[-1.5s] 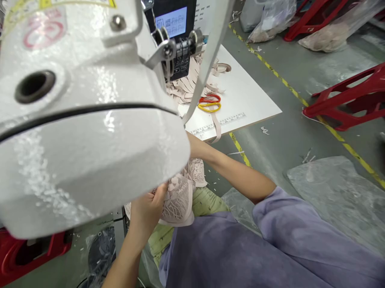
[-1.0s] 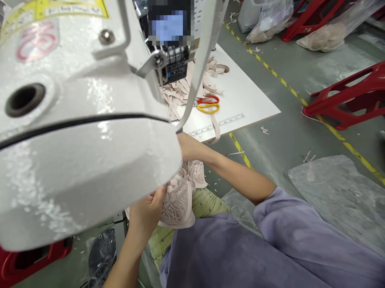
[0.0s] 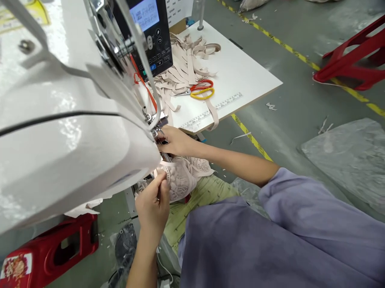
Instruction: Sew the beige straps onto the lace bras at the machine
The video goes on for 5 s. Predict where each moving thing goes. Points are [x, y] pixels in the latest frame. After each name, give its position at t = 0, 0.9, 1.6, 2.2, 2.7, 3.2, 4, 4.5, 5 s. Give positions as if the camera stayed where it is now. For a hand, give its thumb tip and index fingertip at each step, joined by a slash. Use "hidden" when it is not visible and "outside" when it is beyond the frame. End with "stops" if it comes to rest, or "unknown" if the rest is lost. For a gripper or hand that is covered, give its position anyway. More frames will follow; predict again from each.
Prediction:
beige lace bra: [177, 180] [178, 174] [177, 175] [181, 174] [182, 171] [182, 172] [173, 180] [175, 182] [195, 193]
left hand: [163, 183]/[164, 174] [186, 180]/[169, 165] [181, 185]/[172, 169] [176, 178]/[167, 162] [176, 177]/[168, 163] [177, 178]/[168, 162] [148, 180]/[155, 182] [147, 182]/[148, 183] [163, 191]/[166, 191]
right hand: [154, 148]/[156, 147] [159, 149]/[164, 150] [160, 149]/[165, 150] [158, 145]/[157, 145] [158, 144]/[158, 143] [158, 145]/[157, 144] [169, 167]/[173, 158] [168, 168]/[172, 158] [183, 175]/[181, 176]

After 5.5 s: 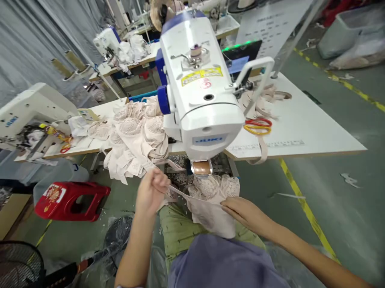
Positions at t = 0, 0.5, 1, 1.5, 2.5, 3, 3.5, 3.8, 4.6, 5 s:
beige lace bra: [211, 213] [203, 200] [209, 214] [200, 192] [193, 189] [195, 187] [198, 187] [202, 188] [207, 186] [208, 187]
left hand: [154, 168]/[158, 175] [120, 173]/[123, 178] [205, 213]/[201, 220] [202, 196]/[215, 198] [196, 192]/[195, 197] [203, 191]/[202, 191] [207, 197]/[208, 199] [209, 201]/[207, 203] [211, 198]/[209, 200] [209, 195]/[207, 199]
right hand: [222, 207]/[220, 211] [231, 189]/[231, 189] [204, 207]/[208, 214] [206, 187]/[207, 187] [218, 191]/[219, 194] [209, 194]/[203, 193] [209, 197]/[209, 198] [215, 201]/[214, 202] [215, 200]/[215, 201] [222, 196]/[217, 194]

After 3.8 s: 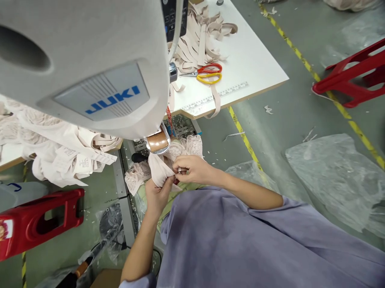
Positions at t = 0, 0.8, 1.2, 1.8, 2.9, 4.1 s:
beige lace bra: [164, 166] [168, 161] [169, 162] [172, 161] [167, 171] [161, 151]
left hand: [173, 177]/[173, 179] [174, 172]/[174, 174] [172, 170]/[172, 174] [175, 173]/[176, 177] [141, 185]/[141, 160] [163, 161]/[161, 142]
right hand: [179, 174]/[178, 176] [179, 172]/[179, 174] [184, 166]/[179, 166] [185, 170]/[180, 166] [175, 167]/[171, 169] [165, 134]/[163, 138]

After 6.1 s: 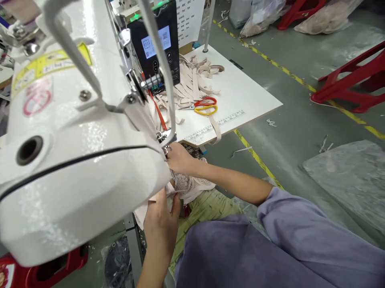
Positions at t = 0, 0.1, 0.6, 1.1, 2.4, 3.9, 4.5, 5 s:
beige lace bra: [174, 187] [175, 187] [173, 186] [171, 194] [184, 205] [184, 192] [180, 201] [177, 205]
red and yellow scissors: [203, 106] [203, 106] [203, 106] [203, 106] hidden [228, 122] [204, 214] [209, 221]
left hand: [173, 195]/[159, 177] [174, 195]/[160, 177] [175, 196]/[160, 177] [178, 199]/[147, 185] [181, 209]/[183, 213] [192, 200]/[187, 200] [173, 209]/[177, 216] [167, 209]/[172, 215]

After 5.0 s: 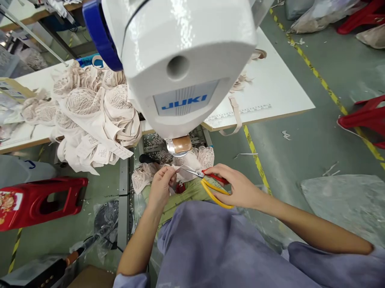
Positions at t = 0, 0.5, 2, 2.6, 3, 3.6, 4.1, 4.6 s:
beige lace bra: [183, 166] [182, 164] [191, 170] [198, 162] [186, 166] [180, 155] [183, 152] [184, 151]
red and yellow scissors: [211, 184] [198, 181] [230, 92] stops
left hand: [174, 167]/[176, 174] [173, 168]/[173, 177] [181, 198]/[190, 167] unknown
right hand: [212, 190]/[204, 174] [198, 185]/[192, 173] [201, 163]/[203, 168] [202, 159]/[196, 167] [197, 150]/[197, 160] [183, 124]/[182, 123] [183, 119]/[183, 123] [183, 120]/[184, 123]

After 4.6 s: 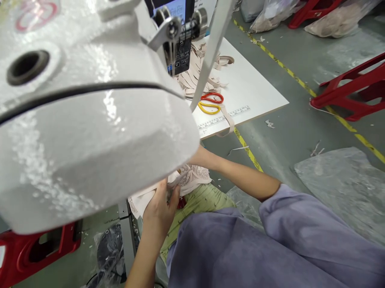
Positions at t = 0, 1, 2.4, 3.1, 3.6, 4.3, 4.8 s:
beige lace bra: [173, 179] [176, 179] [206, 187] [190, 191] [205, 198] [186, 179] [186, 179]
beige lace bra: [140, 202] [140, 202] [140, 202] [140, 202] [140, 202] [141, 210] [164, 242]
left hand: [175, 189]/[164, 168] [172, 190]/[162, 173] [198, 222]/[208, 201] [186, 217]/[191, 220] [174, 199]/[172, 189] [149, 216]/[149, 222] [152, 231]/[153, 236]
right hand: [165, 147]/[168, 151] [178, 152]/[179, 152] [202, 203]/[207, 206] [200, 213]/[200, 212] [264, 172]/[244, 167] [168, 213]/[160, 203] [169, 242]/[161, 237]

